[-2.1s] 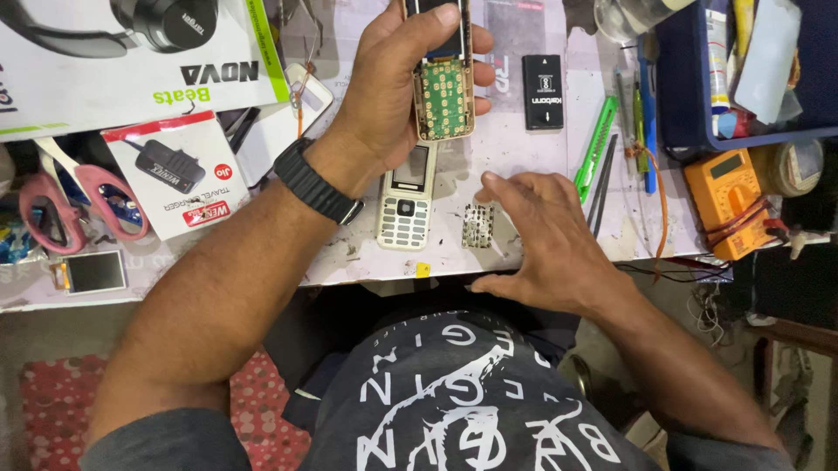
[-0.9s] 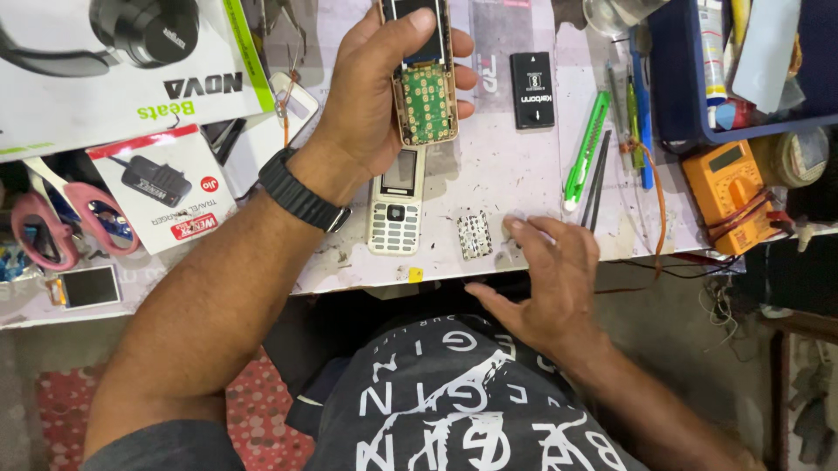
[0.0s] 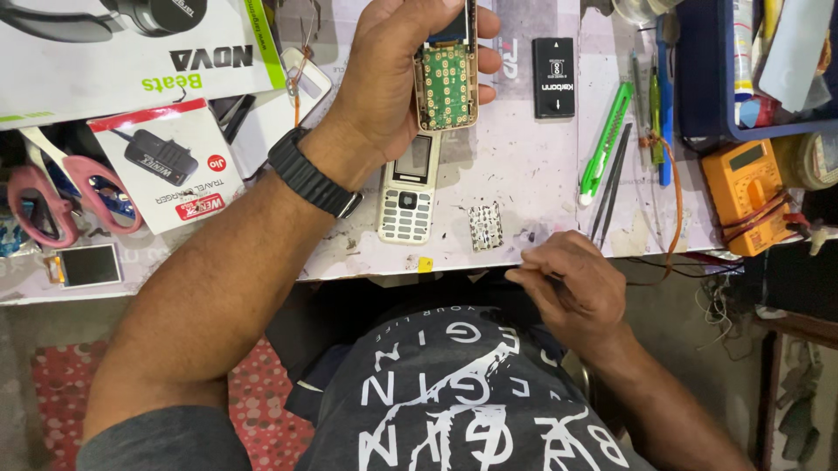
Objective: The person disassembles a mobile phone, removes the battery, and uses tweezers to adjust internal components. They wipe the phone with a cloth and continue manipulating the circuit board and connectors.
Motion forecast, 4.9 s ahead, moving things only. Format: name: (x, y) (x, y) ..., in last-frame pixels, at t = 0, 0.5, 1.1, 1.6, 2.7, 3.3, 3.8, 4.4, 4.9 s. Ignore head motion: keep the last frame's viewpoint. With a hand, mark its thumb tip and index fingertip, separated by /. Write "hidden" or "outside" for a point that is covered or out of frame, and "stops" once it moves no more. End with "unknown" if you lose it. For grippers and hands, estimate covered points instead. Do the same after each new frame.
opened gold phone with green circuit board: (444, 50) (446, 45) (440, 43) (443, 42) (426, 45) (435, 15) (445, 21) (451, 35) (455, 45)
left hand: outside/(472, 2) outside/(474, 6) outside outside outside outside outside outside outside
right hand: (507, 268)/(528, 251) (455, 296)/(461, 233) (497, 285)/(540, 219) (544, 278)/(576, 202) (502, 247)/(473, 193) (486, 272)/(531, 218) (482, 269)/(529, 218) (488, 279)/(542, 226) (516, 273)/(549, 249)

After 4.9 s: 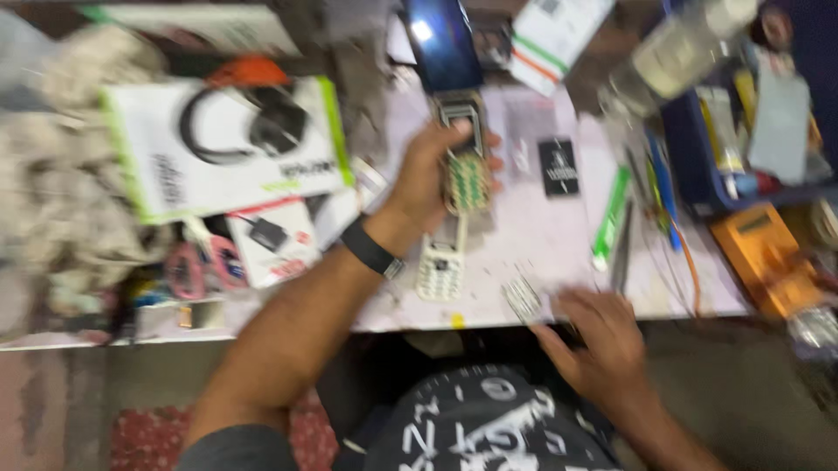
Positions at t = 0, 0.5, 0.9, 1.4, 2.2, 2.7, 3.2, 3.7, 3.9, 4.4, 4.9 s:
small keypad dome sheet: (522, 298) (526, 288) (517, 277) (517, 277) (517, 277) (517, 277) (517, 277) (519, 277) (516, 278) (515, 301) (520, 303)
right hand: (535, 328)/(558, 304) (519, 331)/(547, 280) (512, 331)/(553, 278) (496, 336)/(537, 264) (538, 360)/(554, 247) (585, 304)/(592, 276) (535, 331)/(555, 319) (541, 322)/(544, 317) (540, 325)/(539, 315) (541, 339)/(540, 318) (544, 332)/(543, 316)

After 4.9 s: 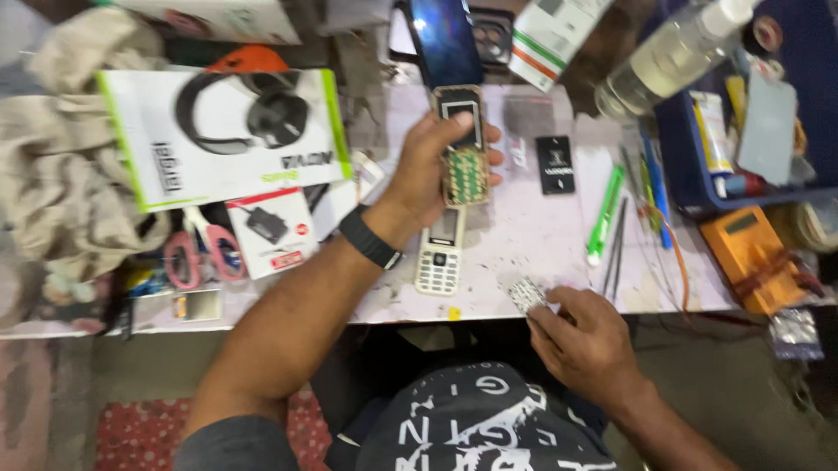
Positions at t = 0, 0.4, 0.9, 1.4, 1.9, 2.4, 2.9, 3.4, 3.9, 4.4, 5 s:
opened gold phone with green circuit board: (462, 147) (471, 152) (488, 152) (483, 148) (489, 143) (499, 135) stops
small keypad dome sheet: (526, 296) (548, 226) (577, 133) (540, 159) (519, 161) (516, 145) (509, 134) (513, 129) (514, 130) (511, 132) (514, 141)
left hand: (465, 118)/(476, 112) (449, 121)/(489, 123) (500, 138)/(507, 118) (456, 114)/(488, 106) (483, 137)/(498, 111) (489, 166)/(509, 113) (498, 172)/(515, 118) (499, 173)/(518, 125) stops
right hand: (535, 327)/(536, 311) (599, 268)/(603, 255) (593, 157)/(589, 164) (567, 183)/(564, 181) (549, 187)/(547, 188) (550, 185)/(553, 192) (549, 187)/(550, 192) (551, 188)/(552, 190) (550, 188)/(551, 190) (552, 190)/(551, 192) (554, 194)/(556, 196)

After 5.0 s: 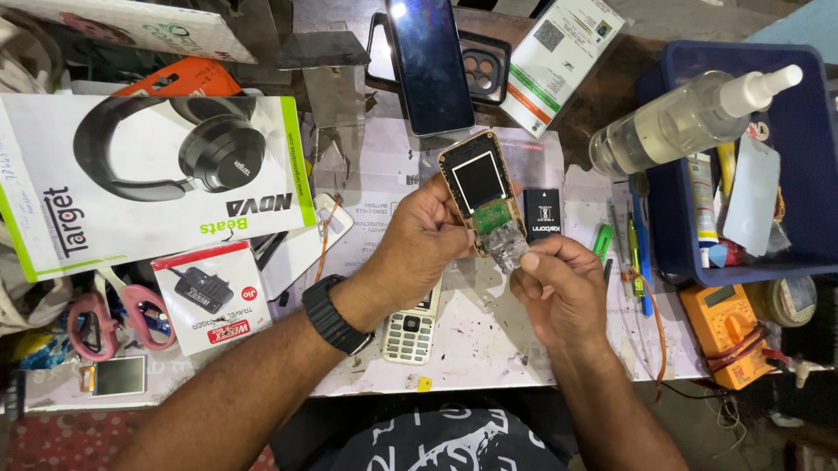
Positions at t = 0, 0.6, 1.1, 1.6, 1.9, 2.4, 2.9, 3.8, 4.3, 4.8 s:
small keypad dome sheet: (508, 247) (499, 233) (495, 235) (496, 233) (495, 235) (496, 233) (497, 233) (493, 236) stops
right hand: (532, 257)/(535, 260) (522, 250)/(522, 256) (517, 250)/(517, 256) (519, 248)/(517, 251) (516, 248)/(517, 253) (519, 248)/(517, 251) (522, 249)/(520, 252) (517, 248)/(515, 254) stops

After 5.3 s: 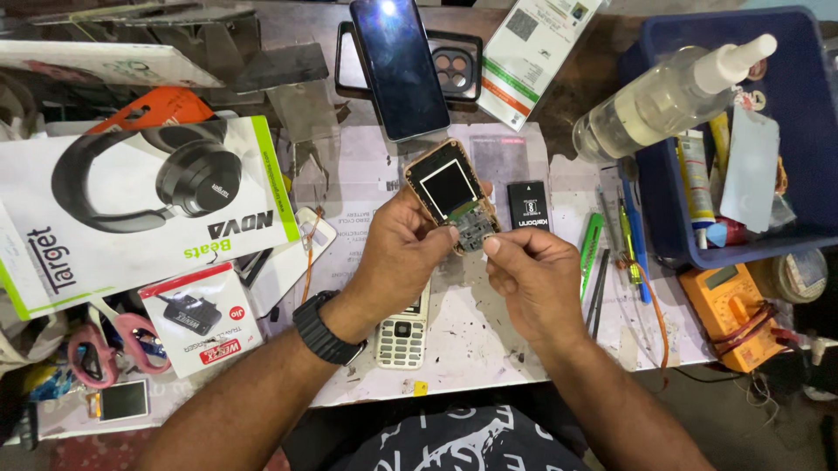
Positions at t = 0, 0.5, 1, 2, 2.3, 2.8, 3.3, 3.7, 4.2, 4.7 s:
right hand: (493, 244)/(493, 244) (490, 242)/(489, 243) (489, 242)/(489, 243) (486, 247)/(489, 246) (485, 246)/(487, 247) (488, 244)/(492, 246) (493, 244)/(495, 245) (495, 245)/(498, 248) (503, 248)/(508, 252) (502, 247)/(505, 251)

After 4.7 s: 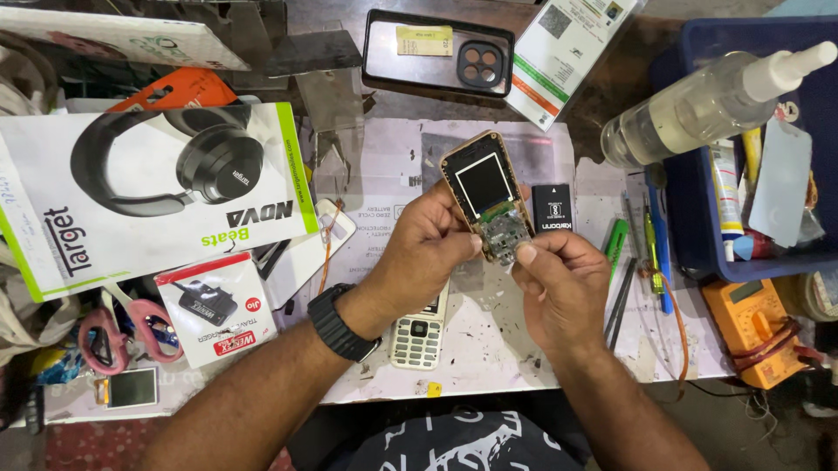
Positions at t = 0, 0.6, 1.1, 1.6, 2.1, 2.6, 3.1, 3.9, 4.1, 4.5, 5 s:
left hand: (480, 243)/(499, 199) (488, 241)/(503, 196) (483, 239)/(500, 193) (487, 237)/(498, 194) (485, 237)/(501, 193) (487, 234)/(502, 195) (486, 232)/(505, 192) stops
right hand: (528, 251)/(531, 254) (527, 248)/(529, 254) (526, 247)/(530, 255) (525, 249)/(529, 257) (525, 249)/(529, 257) (525, 249)/(529, 257) (523, 247)/(528, 255) (520, 240)/(526, 248) stops

